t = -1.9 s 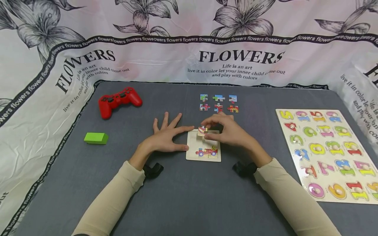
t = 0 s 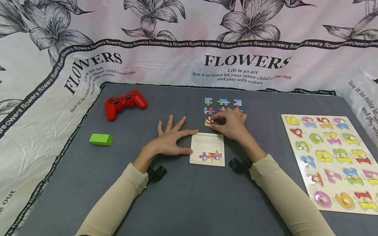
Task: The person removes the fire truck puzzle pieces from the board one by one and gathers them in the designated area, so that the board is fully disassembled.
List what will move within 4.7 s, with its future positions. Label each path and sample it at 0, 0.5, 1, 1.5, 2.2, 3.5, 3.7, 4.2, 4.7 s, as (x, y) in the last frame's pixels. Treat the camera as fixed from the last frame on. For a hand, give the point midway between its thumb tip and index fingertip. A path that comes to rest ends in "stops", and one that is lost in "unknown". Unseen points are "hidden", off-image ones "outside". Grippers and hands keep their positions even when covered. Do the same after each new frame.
right hand: (213, 122) (212, 122) (213, 123) (216, 139) (213, 149) (215, 157) stops

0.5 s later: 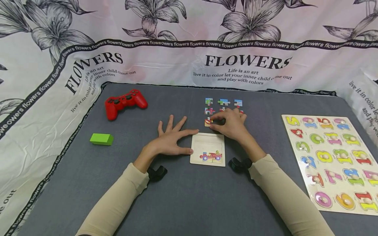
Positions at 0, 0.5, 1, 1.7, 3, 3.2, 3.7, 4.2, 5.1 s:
right hand: (213, 122) (213, 123) (216, 139) (213, 149) (216, 157) (216, 157) (216, 156) (215, 155) (213, 158)

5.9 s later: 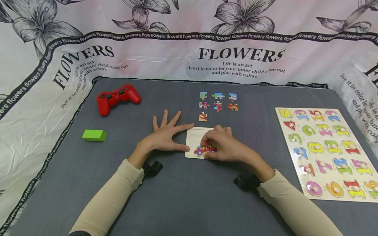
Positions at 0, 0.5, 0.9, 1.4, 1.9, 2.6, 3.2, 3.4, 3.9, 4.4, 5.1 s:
red edge puzzle piece with wheel: (200, 151) (200, 151) (200, 148) (206, 137) (214, 127) (216, 120) stops
right hand: (206, 152) (204, 153) (204, 148) (210, 138) (218, 128) (220, 121) (220, 119) (221, 119) (222, 120) (222, 119) (224, 122)

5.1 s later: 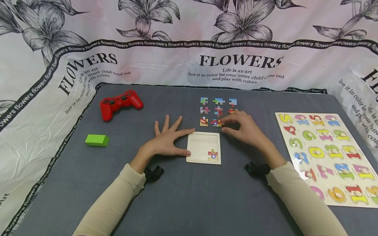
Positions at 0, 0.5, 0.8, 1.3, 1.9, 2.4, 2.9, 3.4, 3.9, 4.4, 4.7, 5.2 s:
red and yellow corner puzzle piece with wheel: (213, 154) (213, 154) (213, 154) (213, 154) (213, 155) (213, 154) (212, 154) (213, 154) (215, 147) (224, 136) (227, 133) (232, 130)
right hand: (224, 127) (222, 137) (218, 145) (214, 155) (214, 158) (214, 158) (214, 158) (214, 158) (216, 149) (224, 138) (227, 135) (233, 130)

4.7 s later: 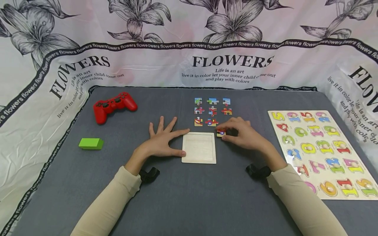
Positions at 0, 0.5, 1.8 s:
red and yellow corner puzzle piece with wheel: (221, 132) (226, 129) (228, 123)
right hand: (221, 134) (227, 129) (229, 123)

